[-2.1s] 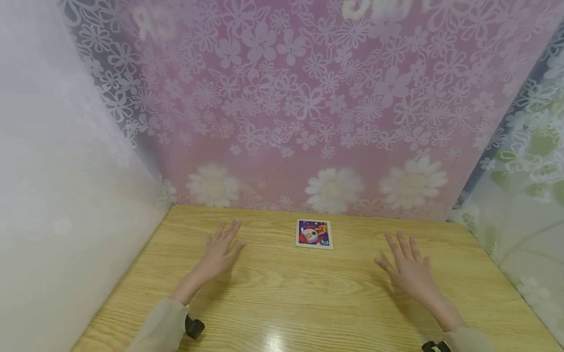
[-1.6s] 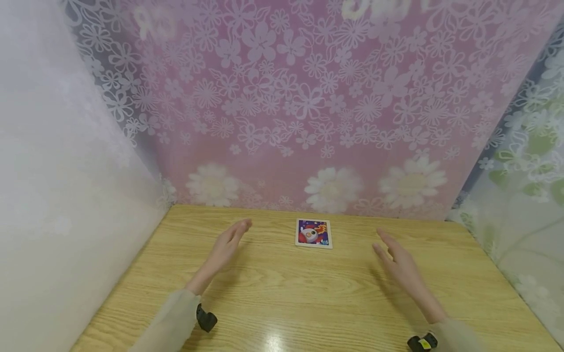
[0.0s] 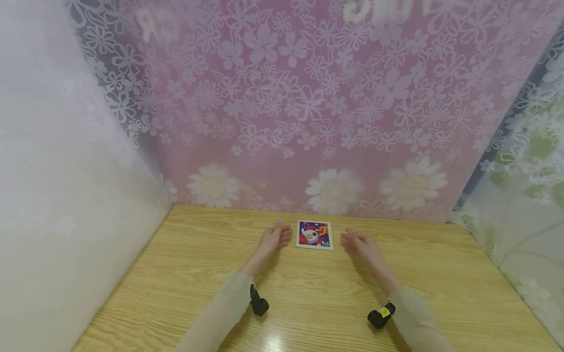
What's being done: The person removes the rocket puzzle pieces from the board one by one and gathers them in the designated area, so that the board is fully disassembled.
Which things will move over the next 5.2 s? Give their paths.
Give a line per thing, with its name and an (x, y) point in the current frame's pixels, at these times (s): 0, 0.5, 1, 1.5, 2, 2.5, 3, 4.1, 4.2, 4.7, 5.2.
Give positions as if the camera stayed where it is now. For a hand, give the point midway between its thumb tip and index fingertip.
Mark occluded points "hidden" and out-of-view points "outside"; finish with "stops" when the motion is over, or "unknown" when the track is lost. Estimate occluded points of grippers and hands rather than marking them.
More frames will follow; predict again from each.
square wooden puzzle board: (314, 235) (314, 235) (314, 234) (315, 237) (315, 238) (315, 241) (315, 243) (315, 248) (315, 249) (315, 251) (315, 254)
left hand: (292, 222) (295, 226) (298, 226) (298, 229) (297, 231) (297, 233) (297, 235) (296, 240) (296, 241) (296, 243) (296, 246)
right hand: (353, 230) (347, 231) (345, 232) (346, 234) (347, 236) (347, 239) (348, 242) (348, 247) (348, 248) (348, 251) (349, 254)

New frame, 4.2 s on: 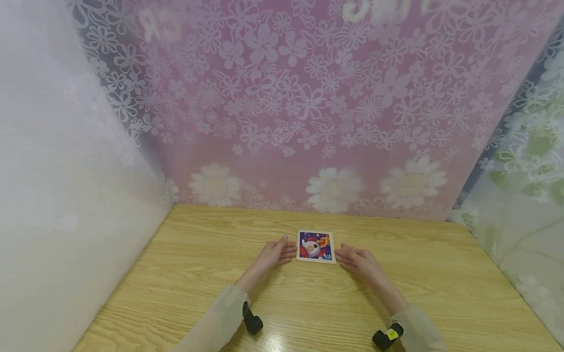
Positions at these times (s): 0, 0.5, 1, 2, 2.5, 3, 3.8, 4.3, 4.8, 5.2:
square wooden puzzle board: (316, 246) (315, 248) (315, 252) (316, 257) (316, 259) (317, 262) (317, 268) (317, 272) stops
left hand: (296, 239) (296, 241) (297, 244) (297, 249) (296, 252) (296, 254) (296, 260) (296, 263) (296, 266) (295, 269)
right hand: (348, 246) (348, 249) (349, 252) (350, 258) (350, 260) (350, 262) (351, 270) (352, 273) (353, 276) (353, 278)

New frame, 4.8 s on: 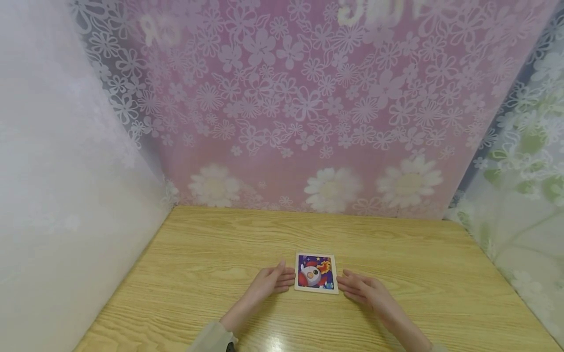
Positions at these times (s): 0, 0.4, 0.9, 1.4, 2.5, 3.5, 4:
left hand: (294, 265) (294, 267) (294, 268) (294, 263) (324, 285) (328, 291) (329, 292)
right hand: (350, 274) (350, 276) (351, 276) (356, 272) (342, 243) (311, 246) (306, 254)

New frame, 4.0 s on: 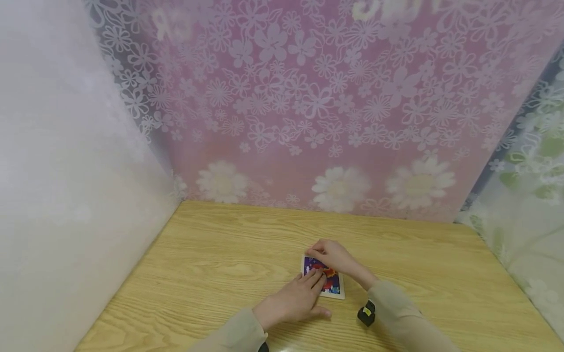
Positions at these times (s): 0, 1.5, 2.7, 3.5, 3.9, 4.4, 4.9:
purple corner puzzle piece: hidden (310, 262) (339, 248) (372, 252) (377, 258) (378, 264) (377, 267)
right hand: (312, 253) (313, 256) (341, 243) (372, 245) (378, 251) (381, 260) (380, 265)

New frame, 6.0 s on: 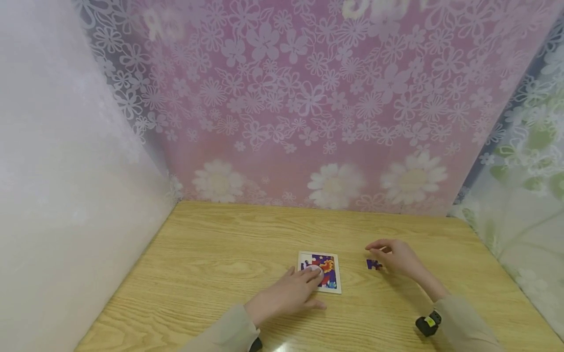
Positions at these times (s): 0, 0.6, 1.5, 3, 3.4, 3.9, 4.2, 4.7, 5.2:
right hand: (373, 249) (352, 240) (325, 254) (327, 260) (324, 258) (323, 262) (323, 262) (321, 256) (320, 255)

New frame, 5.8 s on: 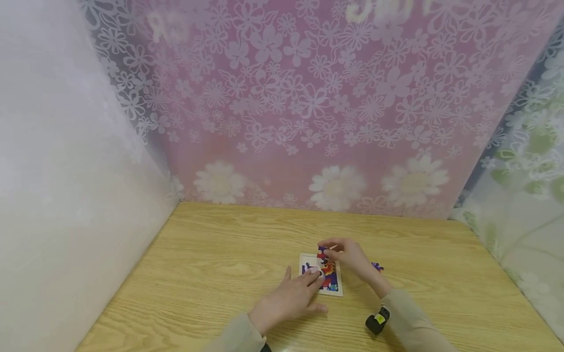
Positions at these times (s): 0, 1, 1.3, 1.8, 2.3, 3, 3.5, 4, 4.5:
purple and red puzzle piece: (323, 252) (351, 245) (363, 245) (387, 249) (399, 262) (402, 267) stops
right hand: (327, 247) (355, 238) (367, 239) (391, 243) (401, 255) (403, 265) (402, 265) (403, 247) (386, 242)

